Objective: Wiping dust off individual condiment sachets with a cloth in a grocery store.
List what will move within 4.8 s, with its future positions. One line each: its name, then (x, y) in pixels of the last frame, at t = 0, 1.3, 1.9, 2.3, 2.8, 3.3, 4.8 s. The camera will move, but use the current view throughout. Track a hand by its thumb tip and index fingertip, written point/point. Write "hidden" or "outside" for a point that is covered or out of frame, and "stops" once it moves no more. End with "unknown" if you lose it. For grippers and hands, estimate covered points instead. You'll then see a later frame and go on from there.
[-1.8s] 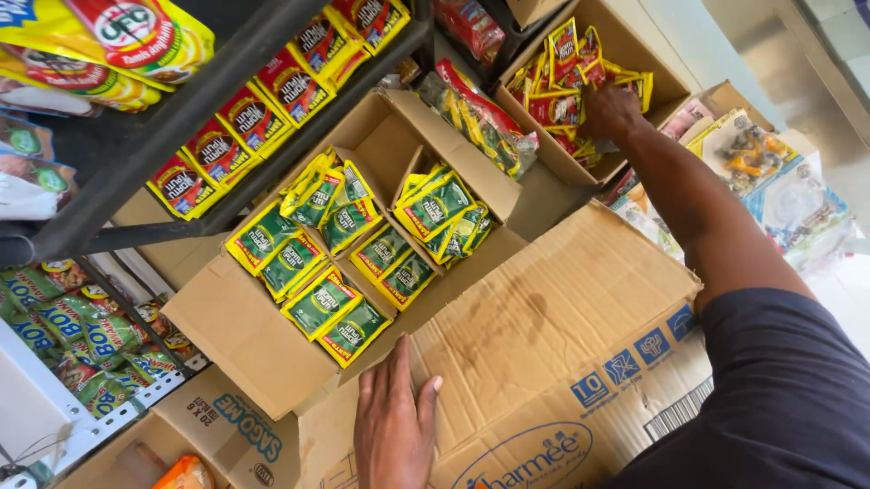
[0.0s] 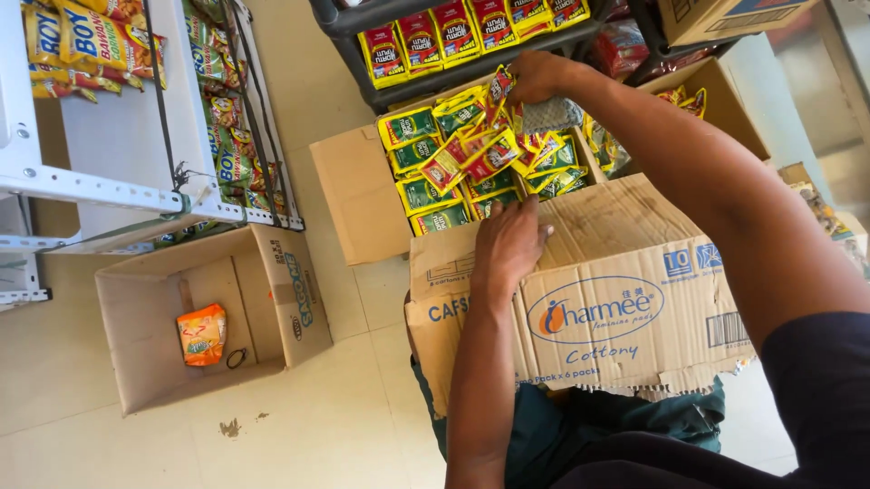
strip of red and yellow sachets: (476, 140) (542, 173) (428, 243) (413, 273) (414, 281) (427, 300) (397, 292)
grey knitted cloth: (549, 115) hidden (472, 241) (454, 279) (454, 284) (394, 261) (391, 262)
flattened Charmee cardboard box: (585, 296) outside stops
left hand: (549, 228)/(530, 200) (487, 267)/(491, 247) (411, 264)/(421, 245) (373, 257)/(399, 237) (366, 254)/(398, 224) (354, 267)/(390, 226) (361, 262)/(374, 240)

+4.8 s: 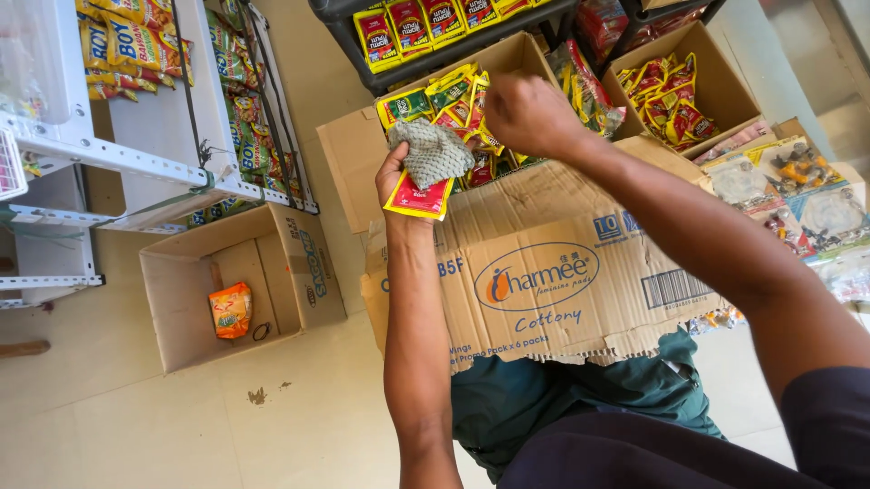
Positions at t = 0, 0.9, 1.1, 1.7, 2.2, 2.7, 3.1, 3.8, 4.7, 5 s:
strip of red and yellow sachets: (430, 183) (430, 175) (426, 171) (448, 189) (461, 130) (458, 130) (455, 127) (451, 149) (449, 128) (451, 177)
grey knitted cloth: (432, 151) (426, 139) (424, 135) (447, 148) (435, 167) (435, 172) (439, 182) (455, 214) (423, 145) (452, 129)
flattened Charmee cardboard box: (551, 265) (551, 265) (561, 268) (559, 245) stops
left hand: (404, 140)/(423, 122) (392, 130)/(411, 110) (393, 127)/(412, 107) (411, 141)/(427, 113) (393, 144)/(436, 132) (377, 153)/(437, 111) (379, 155)/(438, 111) (369, 162)/(430, 113) (370, 159)/(418, 126) (378, 153)/(434, 115)
right hand: (482, 115)/(491, 110) (504, 295)/(477, 242) (528, 358)/(469, 275) (509, 311)/(471, 273) (438, 219)/(430, 164) (425, 224)/(426, 168) (430, 200)/(440, 148) (449, 221)/(454, 170) (419, 181)/(400, 155) (441, 129)/(439, 100)

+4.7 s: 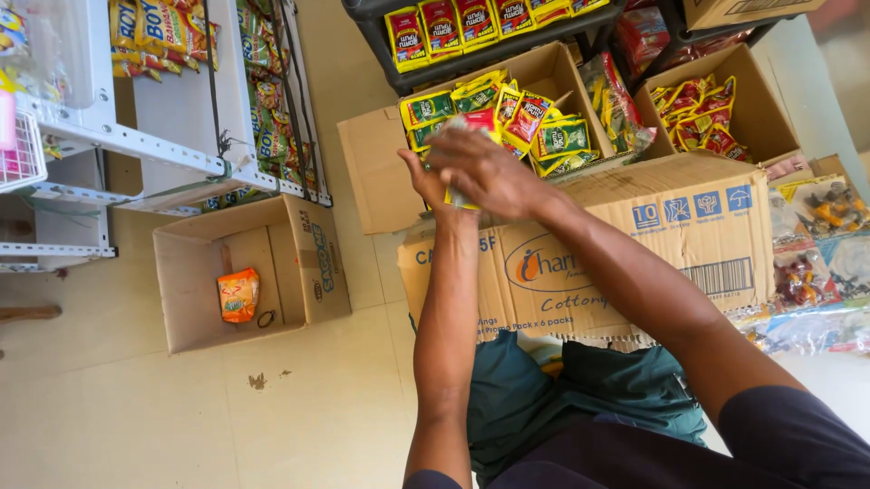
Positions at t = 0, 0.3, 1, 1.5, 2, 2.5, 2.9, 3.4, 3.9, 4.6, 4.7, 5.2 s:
strip of red and yellow sachets: (480, 128) (477, 177) (468, 183) (469, 146) (471, 134) (466, 145) (473, 138) (447, 189) (456, 172) (478, 173) (479, 173) (474, 169)
grey knitted cloth: (454, 143) (483, 129) (472, 125) (433, 165) (451, 169) (457, 181) (443, 174) (463, 183) (482, 138) (494, 116) (489, 109) (485, 111)
left hand: (398, 154)/(449, 124) (407, 149)/(466, 114) (396, 156)/(455, 119) (395, 162)/(439, 135) (389, 162)/(434, 126) (391, 156)/(434, 125) (395, 156)/(428, 125) (390, 158)/(437, 129) (392, 144)/(455, 119) (407, 137)/(476, 115) (413, 135)/(481, 115) (403, 139)/(470, 116)
right hand: (447, 178)/(430, 151) (472, 128)/(472, 99) (473, 153)/(456, 124) (439, 232)/(403, 194) (440, 220)/(432, 149) (458, 212)/(426, 163) (437, 206)/(420, 145) (472, 229)/(429, 156) (495, 188)/(455, 129) (482, 141)/(477, 97) stops

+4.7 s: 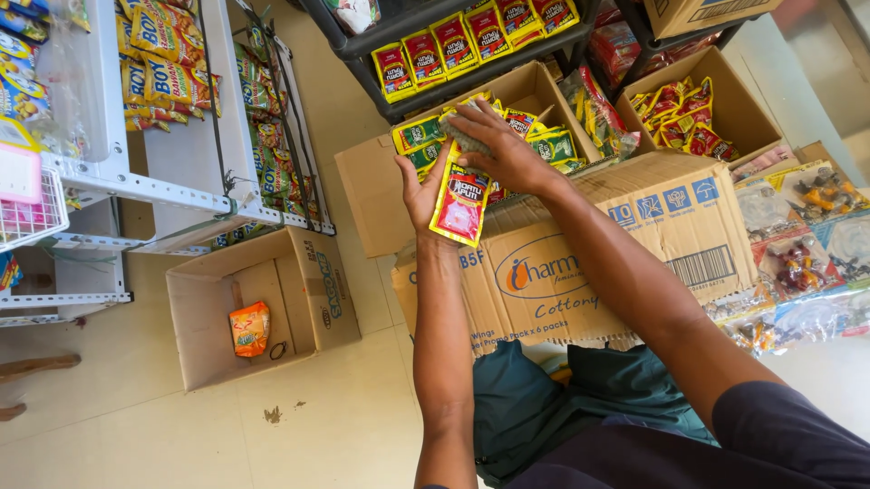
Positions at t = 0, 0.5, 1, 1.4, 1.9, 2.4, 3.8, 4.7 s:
strip of red and yellow sachets: (464, 190) (458, 186) (452, 179) (441, 182) (421, 176) (441, 183) (457, 187) (441, 195)
grey knitted cloth: (466, 129) (463, 132) (468, 133) (461, 152) (443, 163) (409, 227) (471, 106) (467, 169)
left hand: (397, 159)/(460, 135) (388, 163)/(450, 137) (381, 172)/(438, 140) (374, 179)/(432, 149) (383, 177)/(430, 144) (405, 167)/(440, 139) (396, 160)/(451, 130) (388, 171)/(441, 136)
right hand: (460, 164)/(450, 117) (462, 163)/(455, 115) (482, 159)/(455, 139) (466, 178)/(451, 165) (447, 198)/(435, 190) (420, 256)/(409, 248) (474, 134)/(459, 119) (476, 203)/(461, 177)

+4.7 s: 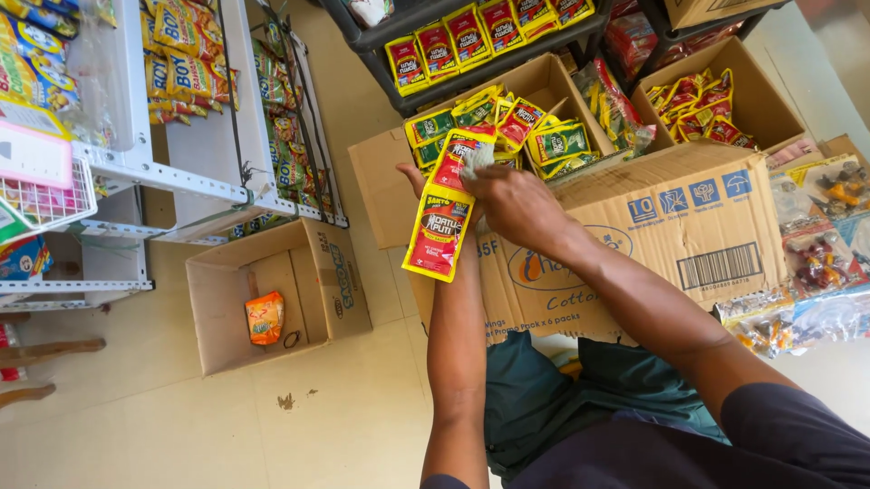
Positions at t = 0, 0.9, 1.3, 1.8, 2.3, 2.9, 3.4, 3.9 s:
grey knitted cloth: (477, 164) (511, 222) (484, 130) (431, 193) (476, 224) (478, 247) stops
left hand: (397, 166)/(451, 131) (394, 161)/(441, 131) (403, 158)/(461, 131) (402, 173)/(442, 141) (395, 167)/(447, 129) (391, 168)/(436, 132) (397, 160)/(431, 132) (389, 172)/(439, 129)
right hand: (485, 199)/(471, 172) (497, 205)/(484, 190) (484, 151)/(478, 124) (445, 236)/(423, 224) (476, 218)/(452, 209) (476, 255)/(457, 248) (462, 253)/(452, 246) (479, 257)/(463, 249)

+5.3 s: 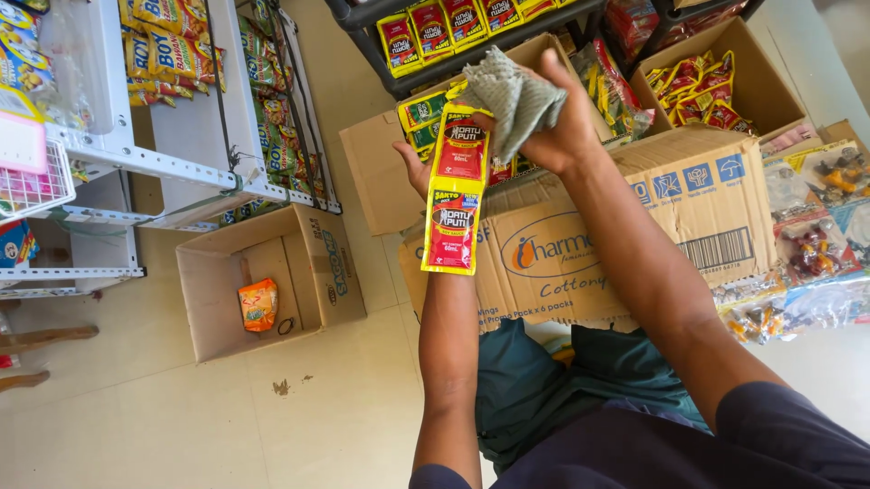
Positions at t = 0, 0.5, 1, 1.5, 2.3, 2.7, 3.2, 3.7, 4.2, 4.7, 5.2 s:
strip of red and yellow sachets: (457, 183) (460, 189) (465, 184) (464, 193) (467, 189) (463, 168) (458, 173) (464, 180) (469, 183) (468, 188) (475, 186)
grey knitted cloth: (511, 99) (483, 129) (514, 73) (465, 140) (461, 104) (417, 205) (419, 255) (474, 93) (471, 125) (477, 102) (515, 91)
left hand: (392, 143)/(450, 102) (401, 136)/(464, 107) (402, 137)/(471, 108) (403, 136)/(450, 108) (409, 133)/(470, 107) (410, 156)/(452, 166) (388, 151)/(466, 106) (399, 136)/(449, 105) (410, 134)/(472, 106) (407, 137)/(474, 108) (416, 134)/(486, 108)
right hand: (528, 68)/(489, 58) (502, 118)/(481, 88) (521, 72)/(526, 63) (467, 120)/(472, 113) (471, 130)/(477, 90) (449, 207)/(425, 175) (445, 254)/(406, 241) (485, 109)/(479, 75) (488, 141)/(477, 118) (488, 120)/(482, 95) (520, 96)/(527, 71)

